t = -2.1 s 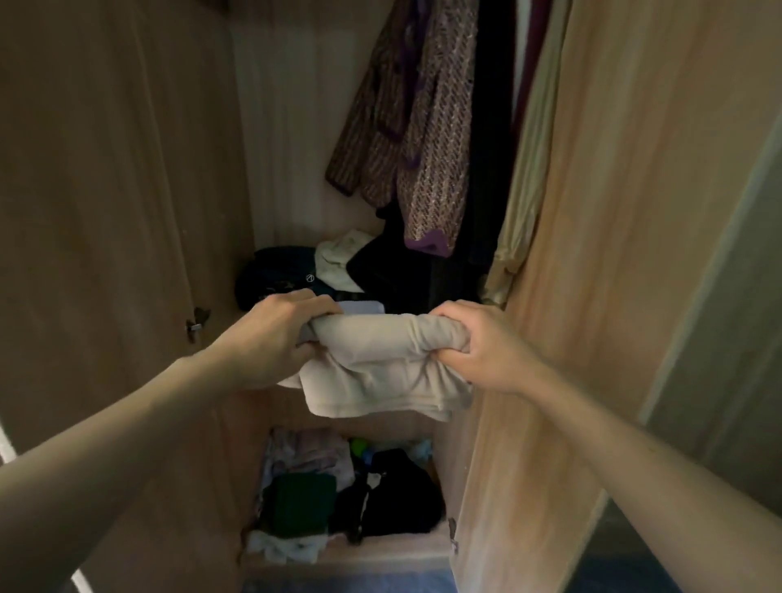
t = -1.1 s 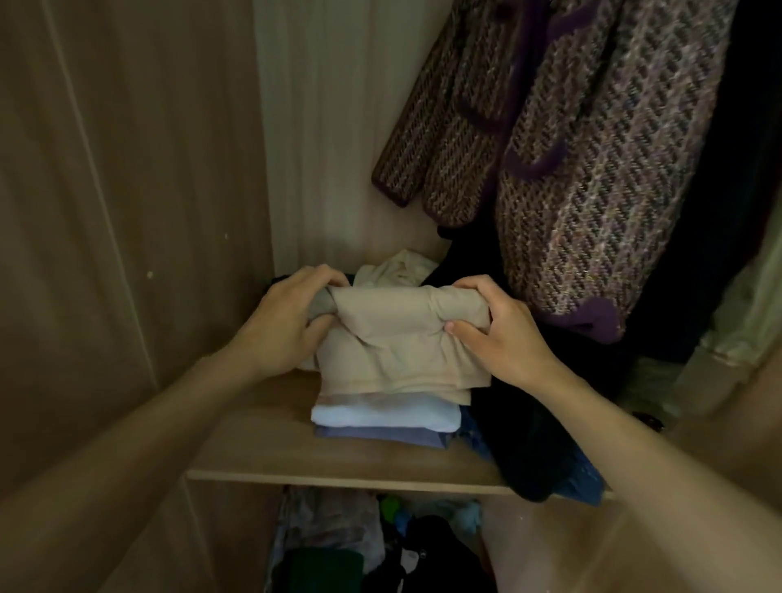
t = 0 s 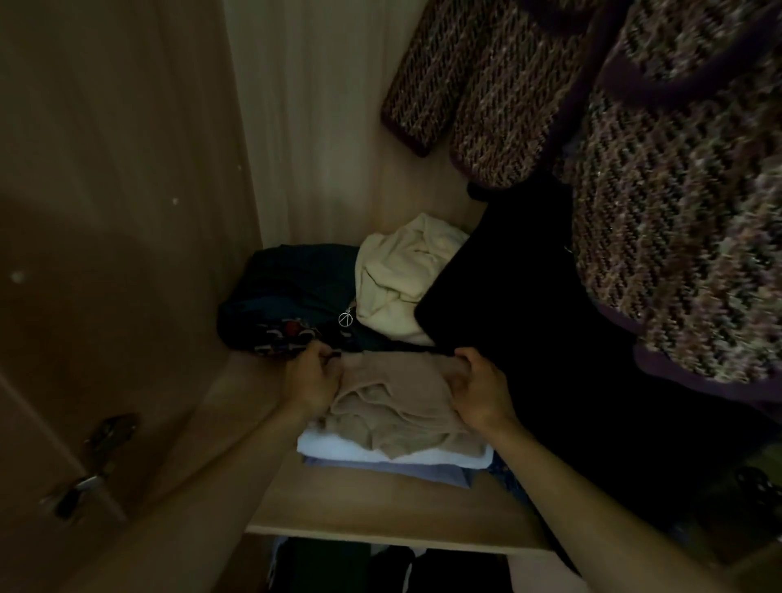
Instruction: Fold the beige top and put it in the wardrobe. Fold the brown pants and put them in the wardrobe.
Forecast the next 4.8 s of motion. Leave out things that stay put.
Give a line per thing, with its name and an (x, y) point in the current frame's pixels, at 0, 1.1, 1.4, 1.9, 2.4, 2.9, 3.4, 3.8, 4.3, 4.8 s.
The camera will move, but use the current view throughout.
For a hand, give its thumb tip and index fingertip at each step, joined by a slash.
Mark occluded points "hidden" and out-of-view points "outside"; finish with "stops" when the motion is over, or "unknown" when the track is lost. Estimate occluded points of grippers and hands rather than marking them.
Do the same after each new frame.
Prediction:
beige top: (396, 399) (397, 395) (393, 410) (391, 447) hidden hidden hidden hidden hidden hidden
left hand: (337, 361)/(333, 357) (379, 390)/(386, 361) (382, 390)/(380, 368) outside/(658, 582) unknown
right hand: (452, 370)/(454, 347) (419, 384)/(426, 349) (426, 407)/(433, 372) outside/(674, 560) unknown

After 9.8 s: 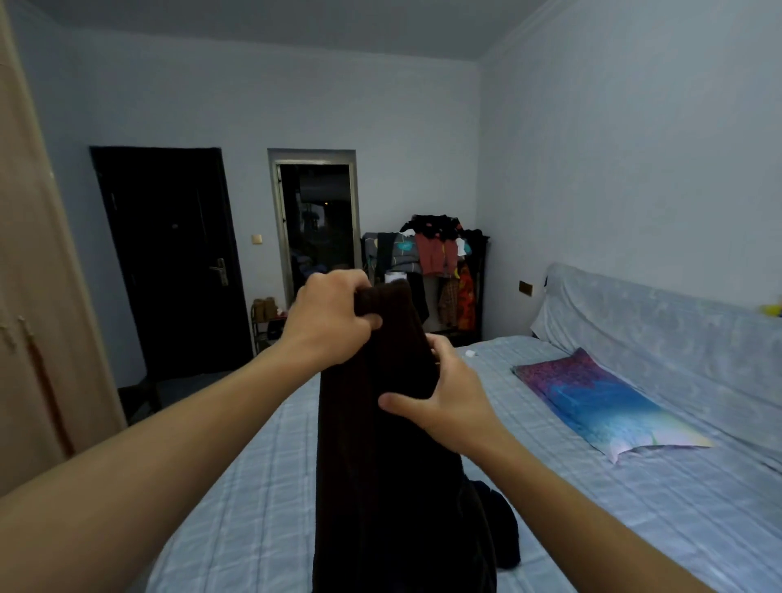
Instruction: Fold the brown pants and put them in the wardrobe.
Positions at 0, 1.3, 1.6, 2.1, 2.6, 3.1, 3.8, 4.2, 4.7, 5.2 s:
brown pants: (391, 465) (335, 419) (312, 437) (312, 433) (327, 391) (341, 409) (347, 439) (357, 444) (342, 446) (387, 440)
left hand: (380, 318)/(376, 300) (212, 289)/(218, 273) (203, 280)/(210, 273) (191, 306)/(207, 299) (310, 273)/(296, 263) (342, 280)/(348, 263) (316, 382)/(298, 306) (330, 354)/(320, 306) (330, 315)/(312, 285) (343, 343)/(332, 300)
right hand: (380, 400)/(408, 342) (410, 299)/(429, 283) (422, 372)/(409, 348) (424, 320)/(416, 310) (346, 274)/(346, 267) (342, 261)/(345, 257) (374, 297)/(368, 276) (396, 301)/(385, 279) (388, 341)/(392, 312) (413, 315)/(416, 293)

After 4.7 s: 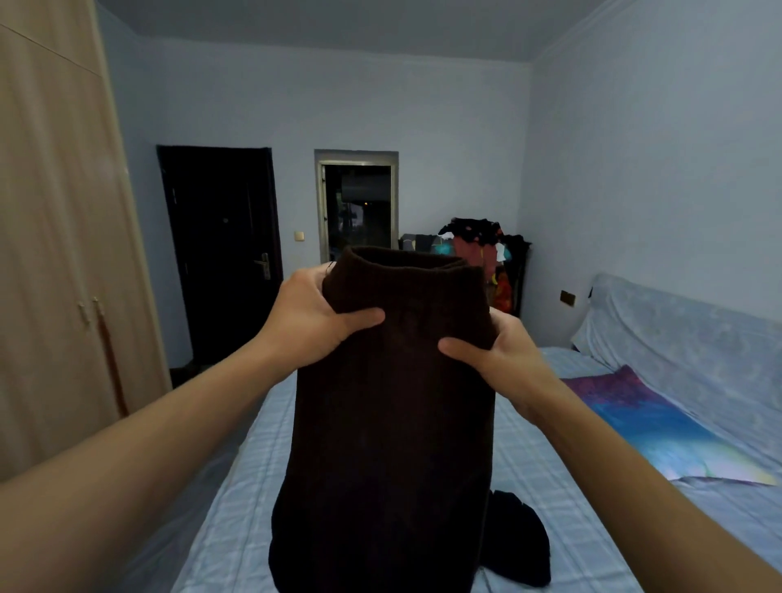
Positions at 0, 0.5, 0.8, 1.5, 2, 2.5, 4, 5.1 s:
brown pants: (391, 440) (434, 439) (433, 413) (360, 401) (387, 447) (405, 397) (438, 455) (383, 424)
left hand: (386, 314)/(370, 284) (396, 341)/(387, 299) (406, 241)/(393, 203) unknown
right hand: (439, 342)/(443, 315) (464, 319)/(468, 297) (492, 249)/(498, 221) outside (457, 190)/(461, 184) (431, 291)/(434, 286) (503, 170)/(505, 174) (397, 360)/(399, 359)

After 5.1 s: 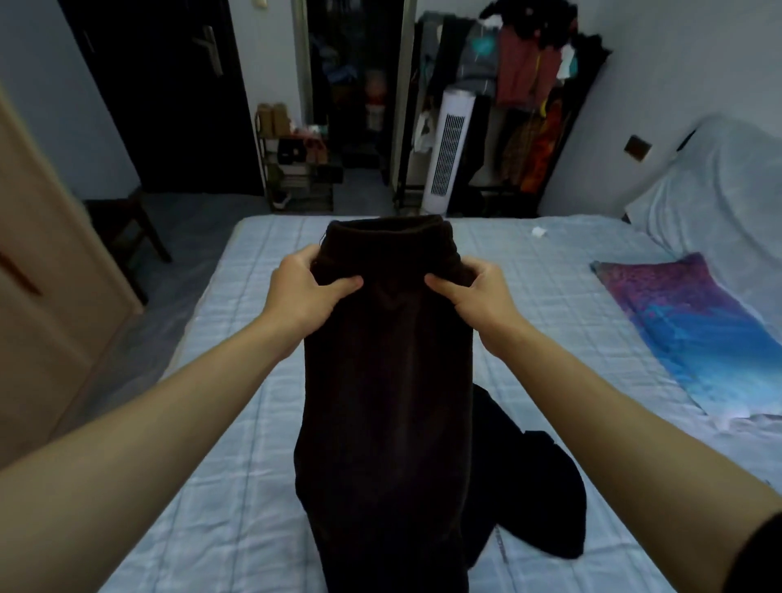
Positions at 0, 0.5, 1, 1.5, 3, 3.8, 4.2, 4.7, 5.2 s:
brown pants: (389, 422) (378, 387) (371, 414) (372, 395) outside outside outside outside (403, 588)
left hand: (362, 276)/(352, 253) (359, 295)/(349, 286) (368, 380)/(362, 364) (359, 356)/(351, 338) outside outside outside outside (358, 576)/(346, 534)
right hand: (425, 277)/(429, 273) (394, 296)/(398, 294) (374, 379)/(383, 363) (387, 352)/(391, 336) outside/(468, 588) outside outside outside (430, 573)/(449, 527)

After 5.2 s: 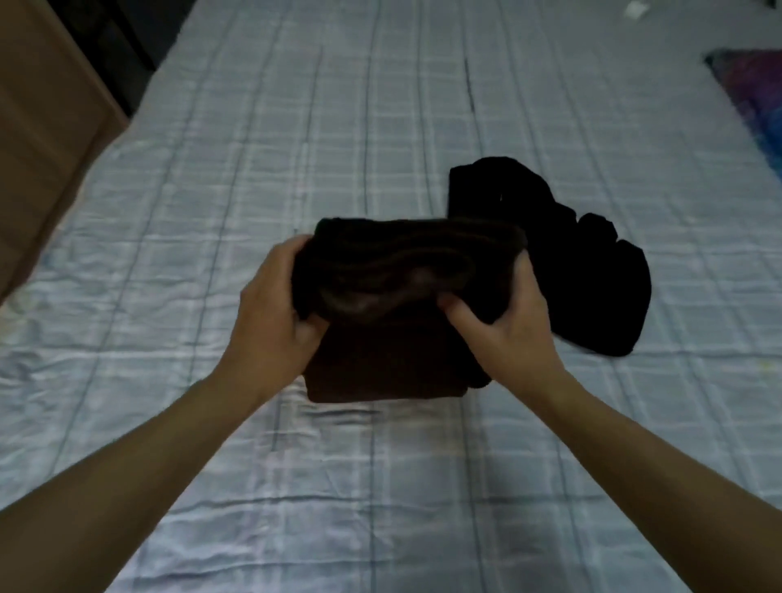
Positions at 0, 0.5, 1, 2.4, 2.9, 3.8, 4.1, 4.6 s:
brown pants: (397, 312) (393, 289) (381, 291) (382, 236) hidden hidden hidden hidden
left hand: (334, 293)/(317, 237) (387, 295)/(375, 256) (379, 287)/(370, 257) (355, 309)/(379, 269) unknown
right hand: (440, 293)/(476, 243) (412, 236)/(438, 213) (387, 260)/(384, 242) (444, 326)/(420, 258) unknown

